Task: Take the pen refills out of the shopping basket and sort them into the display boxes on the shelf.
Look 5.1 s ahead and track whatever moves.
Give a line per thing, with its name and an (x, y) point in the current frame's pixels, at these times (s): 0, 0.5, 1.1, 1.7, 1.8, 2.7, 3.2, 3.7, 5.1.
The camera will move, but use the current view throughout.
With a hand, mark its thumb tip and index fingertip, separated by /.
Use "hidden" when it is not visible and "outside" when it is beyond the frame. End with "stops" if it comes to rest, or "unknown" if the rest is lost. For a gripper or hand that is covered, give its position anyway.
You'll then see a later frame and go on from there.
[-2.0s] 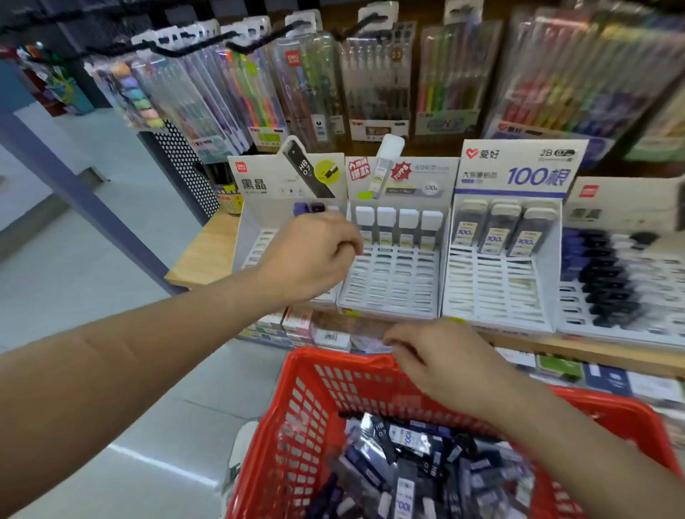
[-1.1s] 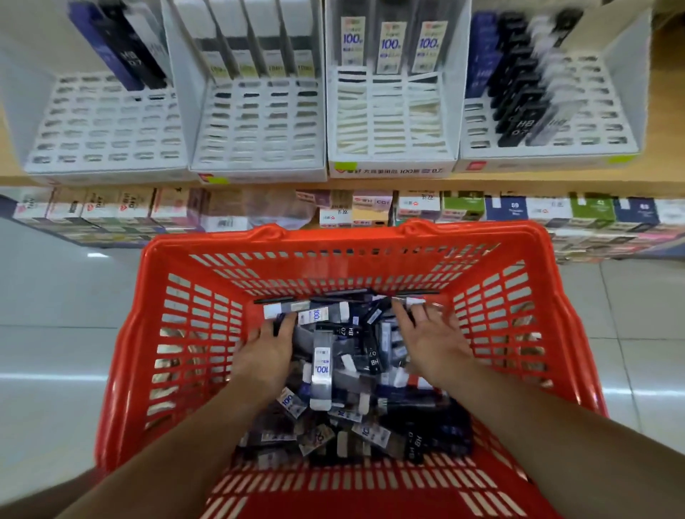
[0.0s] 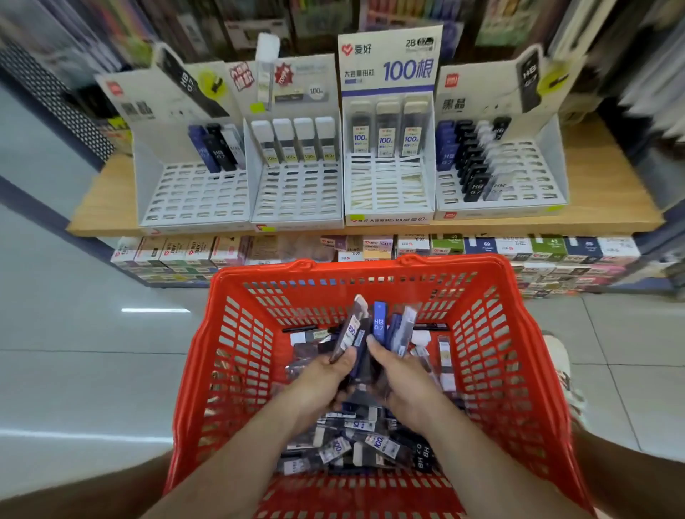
blue HB lead case: (379, 321) (394, 311) (387, 280) (351, 255) (350, 250) (380, 265) (274, 188) (193, 155) hidden
black HB lead case: hidden (344, 419) (308, 362) (309, 241) (319, 238) (352, 227) (236, 126) (156, 127) (206, 136)
wide clear 100-lead case: hidden (368, 341) (383, 334) (373, 319) (376, 318) (405, 256) (350, 239) (303, 215) (292, 208)
blue HB lead case: hidden (367, 386) (328, 328) (327, 236) (324, 258) (366, 262) (318, 239) (277, 223) (283, 202)
blue HB lead case: (394, 330) hidden hidden (367, 256) (368, 255) (425, 191) (361, 181) (295, 161) (305, 152)
translucent HB lead case: (404, 331) (409, 318) (405, 284) (385, 250) (384, 249) (440, 194) (372, 180) (305, 157) (315, 149)
wide clear 100-lead case: (349, 332) (345, 333) (326, 372) (326, 372) (326, 372) (326, 372) hidden hidden hidden
left hand: (356, 347)/(358, 372) (368, 389)/(370, 390) (328, 328)/(331, 340) (319, 240)/(329, 237) (336, 239)/(342, 239) (374, 219)/(386, 233) (270, 145)/(269, 138) (173, 137)/(167, 132) (213, 106)/(239, 124)
right hand: (360, 341)/(354, 357) (356, 337)/(352, 336) (357, 308)/(354, 312) (337, 300)/(337, 305) (339, 302)/(341, 304) (379, 214)/(378, 221) (320, 201)/(321, 207) (265, 188)/(273, 196) (267, 170)/(270, 180)

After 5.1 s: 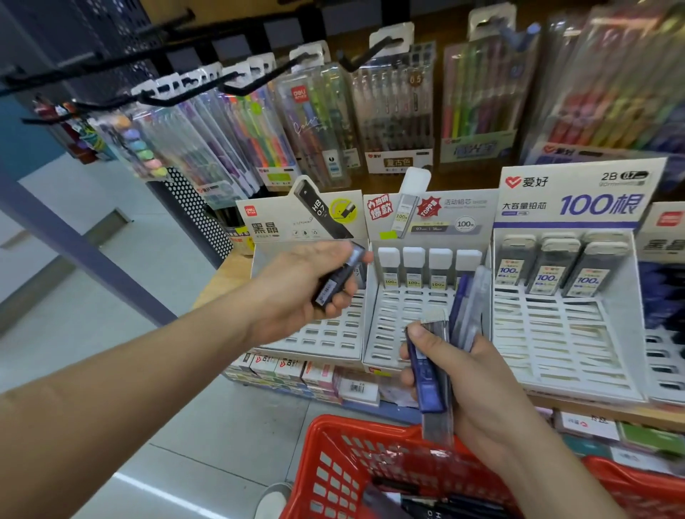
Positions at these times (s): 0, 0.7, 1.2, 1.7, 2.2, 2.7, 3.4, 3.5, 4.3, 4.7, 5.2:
black HB lead case: (337, 276) (421, 351) outside outside outside outside stops
wide clear 100-lead case: (437, 383) (483, 381) outside outside outside outside outside outside (533, 264) (534, 264) (525, 268)
blue HB lead case: (425, 372) (483, 381) outside outside outside outside outside outside outside outside outside
blue HB lead case: (459, 309) (523, 302) outside outside outside outside outside outside outside outside outside
translucent HB lead case: (474, 307) (542, 301) outside outside outside outside outside outside outside outside outside
left hand: (350, 246)/(375, 264) (451, 340)/(482, 311) (660, 283)/outside outside outside outside outside outside (517, 246)/(534, 238) (514, 241)/(534, 234) (511, 252)/(514, 251)
right hand: (407, 328)/(406, 335) (453, 324)/(448, 321) outside outside outside outside outside outside outside outside outside

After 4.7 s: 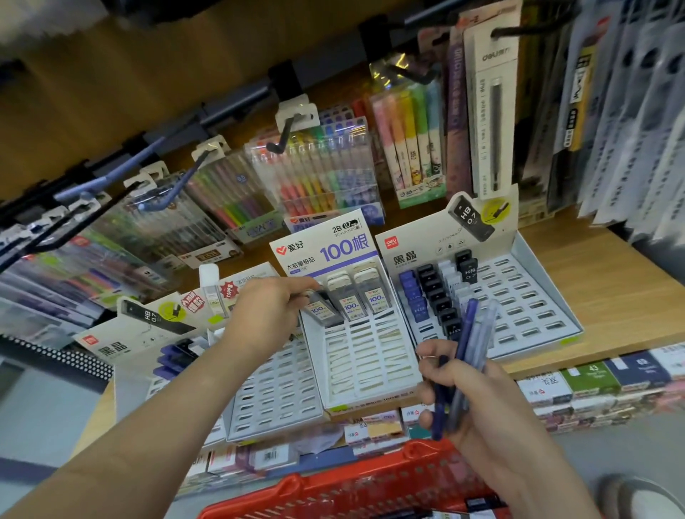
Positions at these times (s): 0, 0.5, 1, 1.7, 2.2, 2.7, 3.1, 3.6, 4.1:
blue HB lead case: (440, 401) (427, 380) (403, 373) (371, 352) (369, 360) (408, 313) (420, 314) (421, 313) hidden
blue HB lead case: (466, 337) (458, 331) (437, 332) (436, 329) (439, 348) (521, 350) (536, 354) (516, 347) (459, 344)
translucent HB lead case: (479, 348) (475, 350) (453, 349) (458, 333) (462, 350) (544, 347) (561, 346) (540, 355) (521, 361)
translucent HB lead case: hidden hidden hidden hidden hidden hidden hidden (553, 336) (532, 334)
left hand: (298, 295)/(315, 282) (309, 300)/(311, 298) (312, 288)/(318, 278) (360, 341)/(352, 346) (385, 351)/(355, 325) (402, 304)/(401, 302) (417, 302)/(412, 309) (416, 302)/(421, 296) (449, 310)/(437, 308)
right hand: (419, 368)/(411, 356) (415, 363)/(401, 334) (395, 358)/(384, 337) (386, 357)/(392, 350) (409, 379)/(403, 372) (482, 366)/(475, 345) (495, 367)/(494, 344) (481, 368)/(491, 345) (473, 352)/(458, 345)

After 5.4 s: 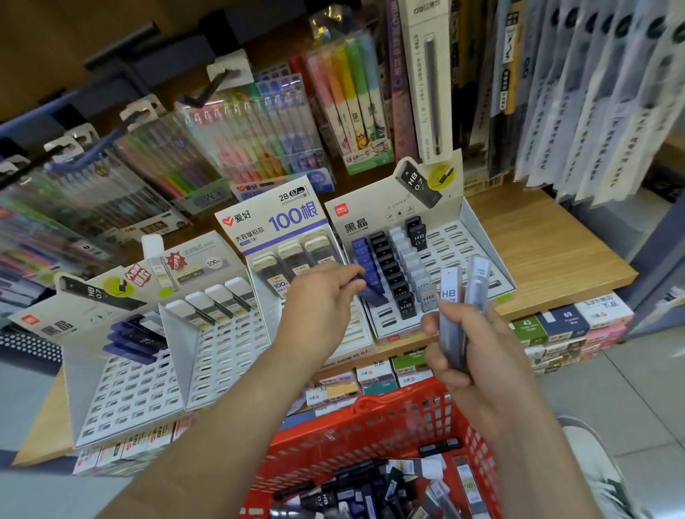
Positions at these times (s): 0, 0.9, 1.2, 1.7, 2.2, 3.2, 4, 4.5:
blue HB lead case: (369, 292) (367, 275) (303, 285) (179, 305) (105, 369) (117, 363) (108, 372) (108, 372)
translucent HB lead case: (451, 314) (392, 313) (390, 322) (318, 317) (168, 386) (158, 390) (120, 343) (143, 342)
translucent HB lead case: (476, 292) (406, 302) (398, 313) (335, 310) (172, 371) (177, 371) (217, 355) (218, 359)
left hand: (356, 277)/(364, 270) (358, 266)/(366, 261) (359, 261)/(365, 252) (153, 289)/(154, 279) (79, 361)/(89, 350) (96, 345)/(106, 340) (99, 331)/(110, 326) (129, 337)/(143, 329)
right hand: (434, 300)/(436, 293) (389, 314)/(376, 312) (385, 327)/(388, 337) (316, 319)/(320, 351) (165, 380)/(158, 395) (150, 395)/(154, 390) (206, 346)/(196, 355) (210, 349)/(196, 359)

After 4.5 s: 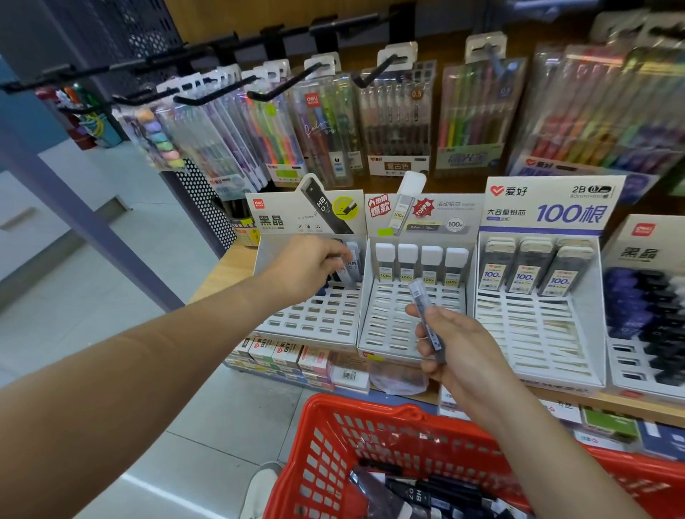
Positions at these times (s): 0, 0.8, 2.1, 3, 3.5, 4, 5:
translucent HB lead case: (427, 319) (432, 318) (379, 277) (350, 275) (350, 279) stops
left hand: (339, 257)/(346, 255) (343, 251)/(354, 245) (372, 237)/(374, 238) (344, 265)/(346, 267) (421, 280)/(432, 283) outside outside
right hand: (423, 306)/(403, 309) (429, 304)/(407, 307) (431, 313)/(427, 318) (362, 427)/(361, 365) (430, 396)/(412, 392) outside outside

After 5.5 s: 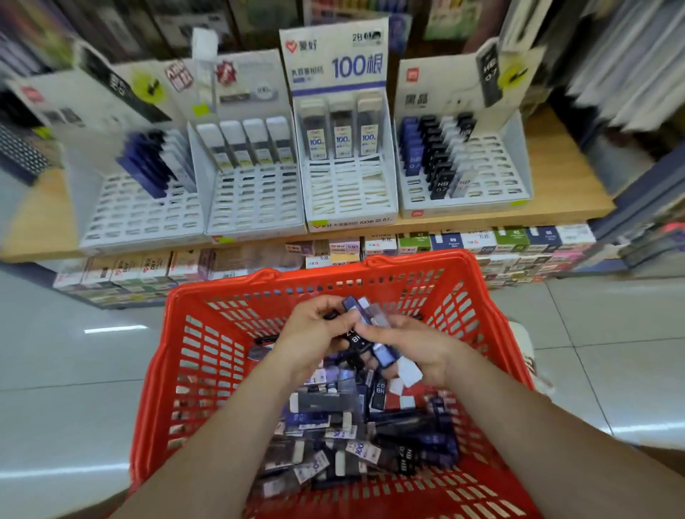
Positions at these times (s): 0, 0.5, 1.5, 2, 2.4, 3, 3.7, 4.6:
black HB lead case: (353, 335) (352, 217) (443, 101) (477, 128) (471, 137) stops
blue HB lead case: (369, 332) (396, 203) (531, 165) (557, 182) (550, 173) (536, 149) (440, 155) (362, 162)
bunch of white-capped clear lead cases: (394, 348) (412, 230) (531, 190) (556, 204) (554, 202) (554, 189) (494, 203) (420, 195)
left hand: (358, 314)/(359, 310) (334, 216)/(325, 214) (421, 85)/(437, 72) (479, 114)/(484, 105) (473, 118)/(478, 112) (524, 179)/(521, 166) (429, 128)/(427, 112) (325, 126)/(328, 137)
right hand: (353, 328)/(350, 334) (366, 208)/(383, 198) (536, 142)/(517, 155) (547, 166)/(540, 168) (554, 159)/(530, 160) (537, 144)/(532, 154) (467, 170)/(454, 187) (387, 160)/(377, 176)

